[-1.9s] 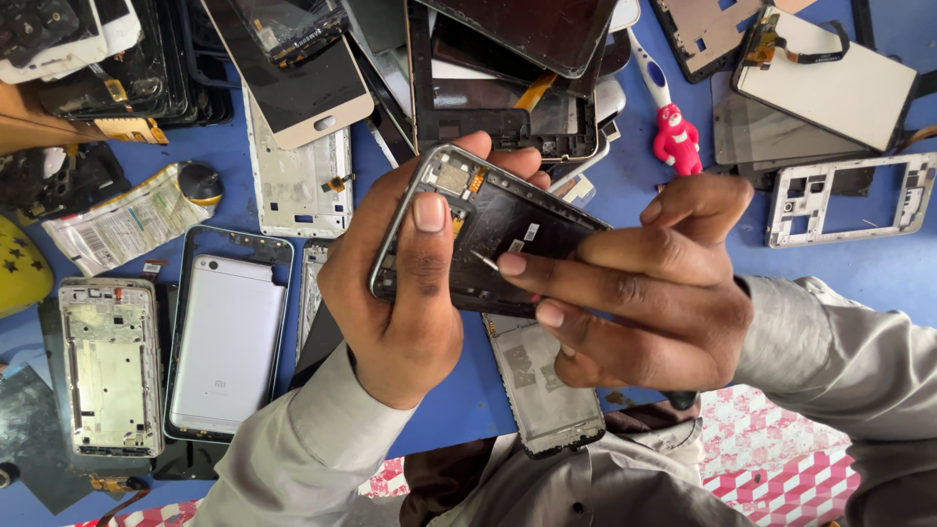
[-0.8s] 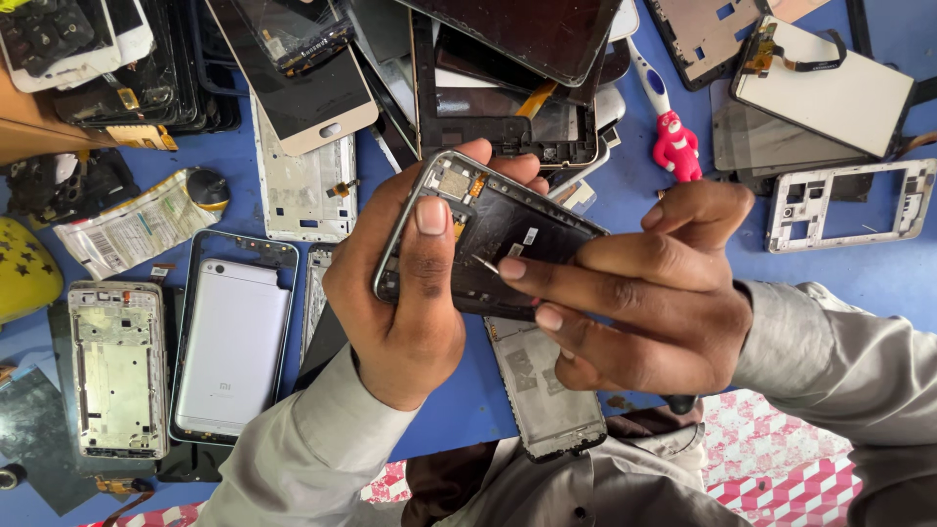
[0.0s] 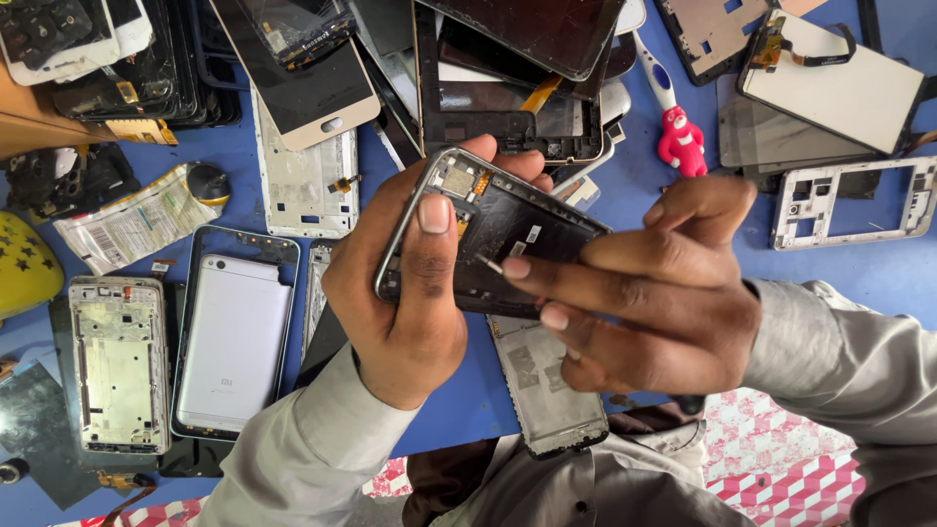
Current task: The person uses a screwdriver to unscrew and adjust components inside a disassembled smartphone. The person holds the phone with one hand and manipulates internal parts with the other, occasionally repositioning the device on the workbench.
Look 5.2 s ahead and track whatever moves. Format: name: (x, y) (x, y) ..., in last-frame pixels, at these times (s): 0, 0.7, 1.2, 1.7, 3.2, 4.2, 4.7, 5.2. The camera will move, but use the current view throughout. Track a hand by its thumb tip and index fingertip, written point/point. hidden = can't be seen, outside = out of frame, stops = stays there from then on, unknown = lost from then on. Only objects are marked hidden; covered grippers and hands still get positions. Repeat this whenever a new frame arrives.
right hand: (548, 319)/(570, 316) (546, 324)/(572, 323) (549, 331)/(570, 318) (551, 343)/(582, 318) (554, 322)/(579, 312) (548, 314)/(571, 315) stops

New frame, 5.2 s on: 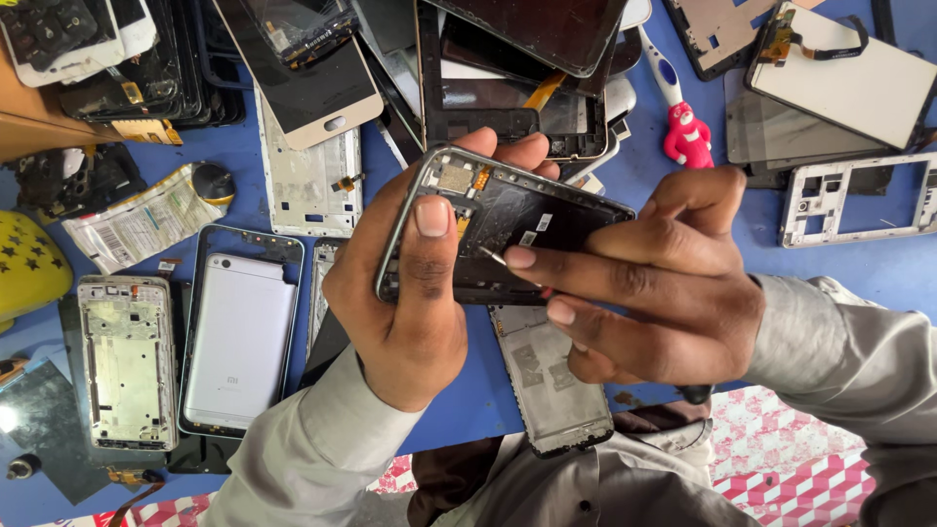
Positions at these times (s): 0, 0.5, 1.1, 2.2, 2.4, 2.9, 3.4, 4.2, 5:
black opened smartphone housing: (502, 231) (497, 232) (497, 232) (490, 231) (487, 230) (490, 234) (485, 236) (476, 234) (476, 237)
red and black precision screwdriver: (546, 291) (536, 304) (545, 299) (536, 300) (535, 298) (537, 300) (520, 308) (521, 287) (524, 280)
left hand: (426, 209)/(480, 157) (425, 205)/(478, 156) (423, 206)/(479, 158) (418, 208)/(471, 155) (415, 206)/(471, 156) (424, 206)/(477, 159) (419, 203)/(476, 155) (407, 198)/(467, 154) (413, 193)/(469, 151)
right hand: (551, 312)/(571, 317) (545, 344)/(580, 320) (547, 350)/(579, 324) (544, 320)/(569, 315) (556, 316)/(576, 313) (564, 308)/(579, 306) (542, 291)/(553, 303) (540, 290)/(542, 291) (529, 278)/(540, 289)

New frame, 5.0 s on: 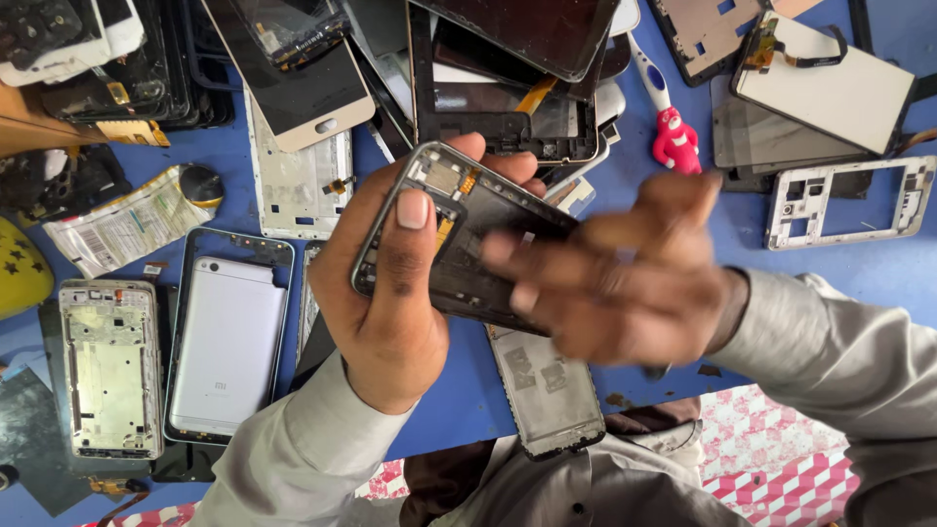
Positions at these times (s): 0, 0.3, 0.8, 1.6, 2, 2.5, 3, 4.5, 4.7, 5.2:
black opened smartphone housing: (471, 240) (459, 241) (445, 254) (443, 258) (444, 253) (446, 249) (448, 248) (446, 242) stops
red and black precision screwdriver: (518, 283) (521, 267) (518, 276) (513, 279) (519, 267) (523, 254) (526, 263) (526, 286) stops
left hand: (409, 197)/(464, 156) (391, 201)/(456, 150) (376, 206)/(449, 162) (359, 200)/(442, 145) (362, 199)/(441, 145) (360, 192)/(443, 152) (353, 203)/(433, 141) (359, 201)/(430, 152) stops
right hand: (524, 281)/(534, 291) (542, 286)/(538, 293) (541, 287)/(538, 294) (545, 298)/(527, 291) (550, 287)/(537, 291) (541, 285)/(531, 289) (560, 297)/(540, 290) (548, 301)/(556, 294) stops

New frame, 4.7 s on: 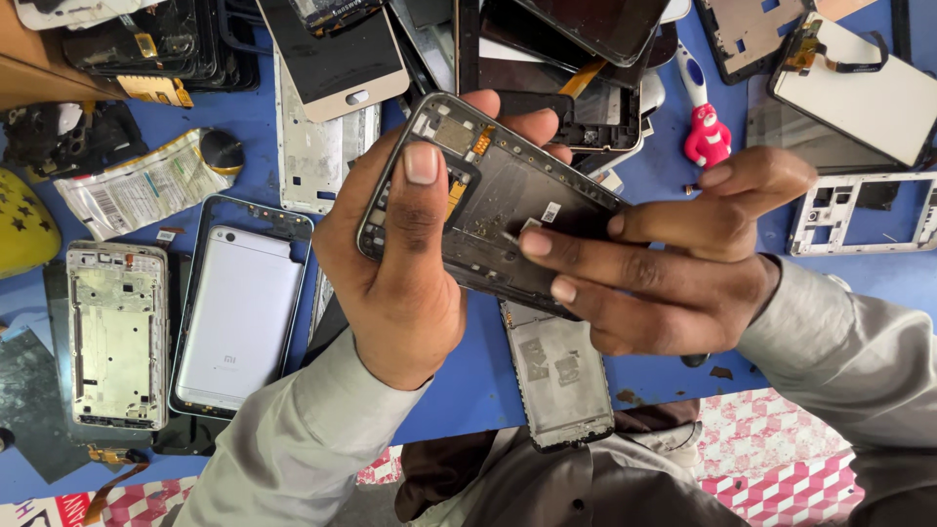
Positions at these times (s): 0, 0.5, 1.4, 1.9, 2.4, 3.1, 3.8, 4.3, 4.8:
black opened smartphone housing: (490, 209) (490, 209) (491, 211) (499, 215) (505, 215) (505, 214) (516, 216) stops
red and black precision screwdriver: (556, 272) (559, 269) (558, 270) (556, 275) (555, 280) (596, 262) (566, 285) (563, 283) (574, 267)
left hand: (413, 159)/(478, 119) (413, 159)/(479, 122) (414, 153)/(479, 119) (419, 160)/(485, 130) (426, 161)/(489, 124) (436, 165)/(460, 136) (444, 165)/(487, 134) (443, 179)/(492, 141) (441, 179)/(489, 142)
right hand: (577, 284)/(593, 281) (585, 280)/(593, 277) (583, 290)/(587, 296) (577, 323)/(583, 291) (584, 301)/(586, 293) (614, 280)/(619, 286) (584, 281)/(598, 297) (596, 290)/(588, 300) (593, 288)/(598, 284)

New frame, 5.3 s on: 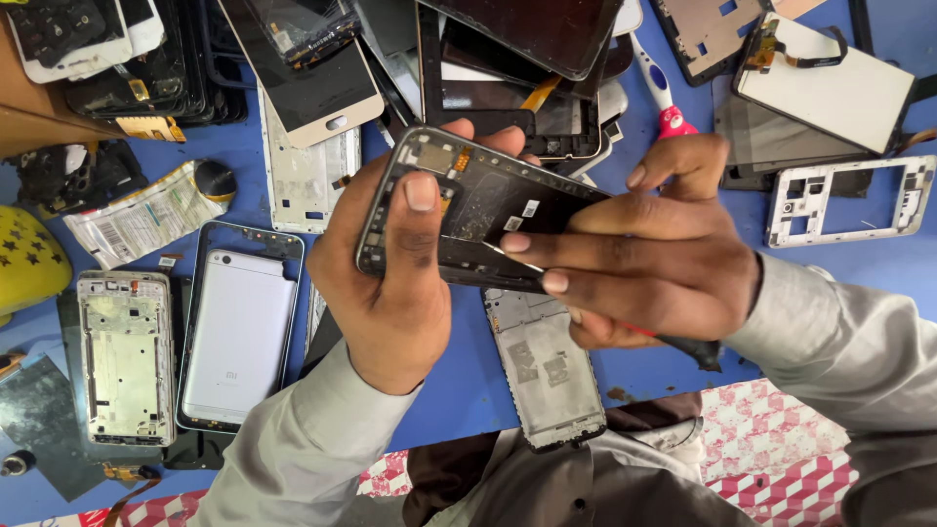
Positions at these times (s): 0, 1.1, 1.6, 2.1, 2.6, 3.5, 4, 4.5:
black opened smartphone housing: (477, 215) (497, 206) (496, 203) (495, 212) stops
red and black precision screwdriver: (540, 269) (566, 243) (571, 240) (568, 246) (580, 229) (561, 253) (566, 248) (570, 238)
left hand: (416, 188)/(460, 152) (472, 195)/(478, 185) (471, 190)/(476, 199) (464, 201)/(471, 201) (465, 195)/(470, 190) (465, 199)/(472, 207) (465, 200)/(472, 207) (458, 195)/(466, 208)
right hand: (561, 289)/(574, 284) (571, 257)/(596, 264) (567, 251)/(595, 263) (567, 271)/(597, 270) (574, 252)/(592, 266) (572, 252)/(596, 268) (561, 257)/(588, 276) (559, 261)/(588, 265)

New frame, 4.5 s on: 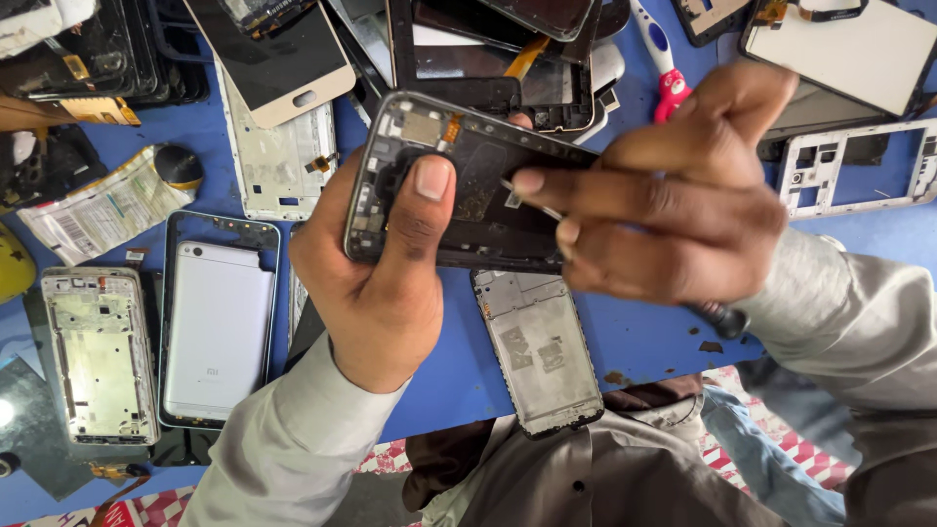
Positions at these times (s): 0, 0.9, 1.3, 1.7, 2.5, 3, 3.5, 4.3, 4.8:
red and black precision screwdriver: (558, 217) (541, 250) (541, 240) (547, 233) (541, 247) stops
right hand: (548, 241)/(577, 245) (559, 236)/(574, 261) (545, 249)/(575, 257) (545, 242)/(574, 253) (552, 239)/(583, 262) (557, 227)/(587, 264) (553, 248)/(582, 263) (556, 243)/(590, 269) (564, 235)/(596, 265)

